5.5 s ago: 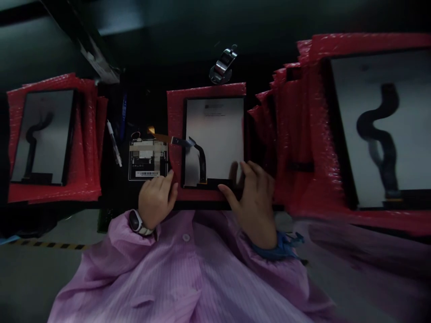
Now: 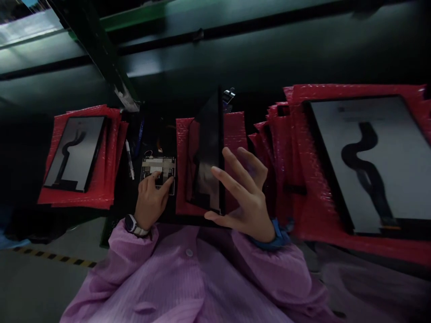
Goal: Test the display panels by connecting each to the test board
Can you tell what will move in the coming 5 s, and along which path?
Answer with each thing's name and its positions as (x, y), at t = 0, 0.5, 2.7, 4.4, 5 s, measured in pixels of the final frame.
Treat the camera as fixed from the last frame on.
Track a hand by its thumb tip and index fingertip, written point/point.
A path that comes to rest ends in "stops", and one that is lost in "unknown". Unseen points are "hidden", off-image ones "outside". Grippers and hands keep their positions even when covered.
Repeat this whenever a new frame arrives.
display panel with black ribbon cable: (207, 154) (203, 155) (233, 161) hidden hidden
display panel with black ribbon cable: (374, 163) (374, 163) (374, 163) hidden (213, 165)
red bubble wrap sleeve: (367, 170) (367, 170) (367, 170) hidden (212, 170)
left hand: (165, 188)/(172, 178) (166, 188)/(171, 176) (193, 136)/(194, 135) unknown
right hand: (198, 212)/(210, 167) (196, 212)/(205, 167) (250, 200)/(264, 185) (283, 264)/(302, 253) (236, 199)/(242, 187)

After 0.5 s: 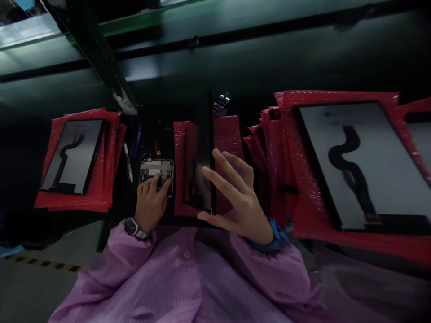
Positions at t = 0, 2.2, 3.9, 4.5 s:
display panel with black ribbon cable: (201, 157) (229, 163) hidden hidden
display panel with black ribbon cable: (360, 166) (360, 166) hidden (210, 167)
red bubble wrap sleeve: (357, 172) (357, 172) hidden (209, 172)
left hand: (164, 190)/(170, 178) (191, 139)/(191, 138) unknown
right hand: (194, 212)/(202, 168) (246, 199)/(258, 185) (279, 261)/(296, 250) (233, 200)/(238, 188)

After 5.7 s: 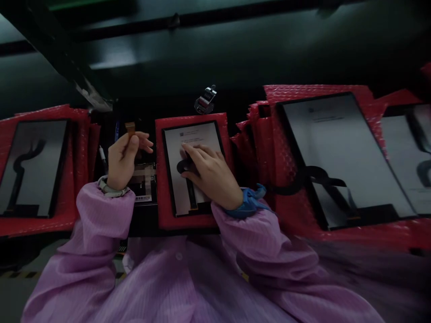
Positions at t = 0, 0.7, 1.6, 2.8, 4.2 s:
orange test board flex cable: (131, 131) (161, 163) (166, 171) (150, 170) (150, 170)
left hand: (136, 135)/(147, 138) (162, 160)/(164, 167) (169, 168)/(167, 175) (129, 182)/(134, 176) (172, 209)/(172, 191)
right hand: (184, 171)/(180, 145) (182, 163)/(188, 176) (176, 171)/(180, 180) (200, 178)/(196, 159) (225, 203)/(230, 185)

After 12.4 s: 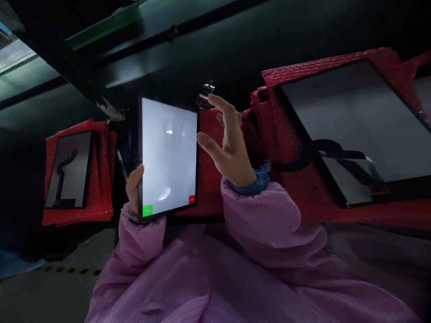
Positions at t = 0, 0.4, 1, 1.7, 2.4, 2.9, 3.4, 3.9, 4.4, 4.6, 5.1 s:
display panel with black ribbon cable: (168, 158) (193, 162) (196, 163) (198, 161) (231, 164) (206, 153) (202, 155) stops
orange test board flex cable: hidden hidden (147, 148) (147, 148) (147, 148) (147, 148) (147, 148) (158, 163) (162, 161) (162, 161) (146, 142)
right hand: (197, 138)/(204, 94) (206, 173)/(173, 145) (210, 166)/(177, 145) (211, 171)/(180, 143) (263, 160)/(261, 124) (237, 153)/(246, 124) (227, 155)/(230, 131) (170, 161)/(167, 162) (172, 168)/(172, 172) (169, 167)/(171, 171) (197, 133)/(189, 128)

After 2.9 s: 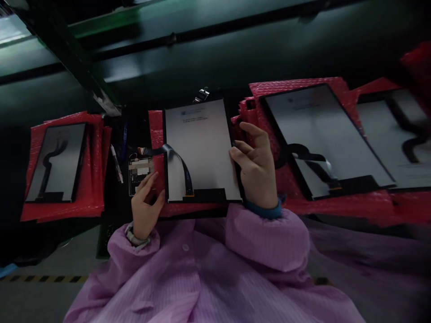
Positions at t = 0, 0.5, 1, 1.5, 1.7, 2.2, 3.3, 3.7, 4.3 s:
blue pen: (125, 139) (125, 139) (125, 139) (125, 139) (125, 139) (126, 137) (271, 198) (222, 184) (218, 188)
blue pen cap: hidden hidden hidden hidden hidden hidden (168, 209) (173, 193) (175, 195)
orange test board flex cable: (147, 151) (147, 151) (156, 157) (159, 157) (159, 157) (144, 137) stops
left hand: (163, 189)/(158, 172) (151, 179)/(156, 171) (156, 157)/(156, 160) (160, 162)/(161, 165) (160, 161)/(161, 164) (132, 143)/(124, 153) (162, 206)/(171, 211) (171, 194)/(179, 194) (173, 195)/(180, 195)
right hand: (228, 152)/(238, 126) (219, 155)/(222, 133) (166, 157)/(163, 159) (167, 164)/(167, 168) (165, 162)/(166, 167) (194, 131)/(186, 127) (233, 177)/(227, 193) (197, 174)/(208, 188) (190, 178)/(200, 192)

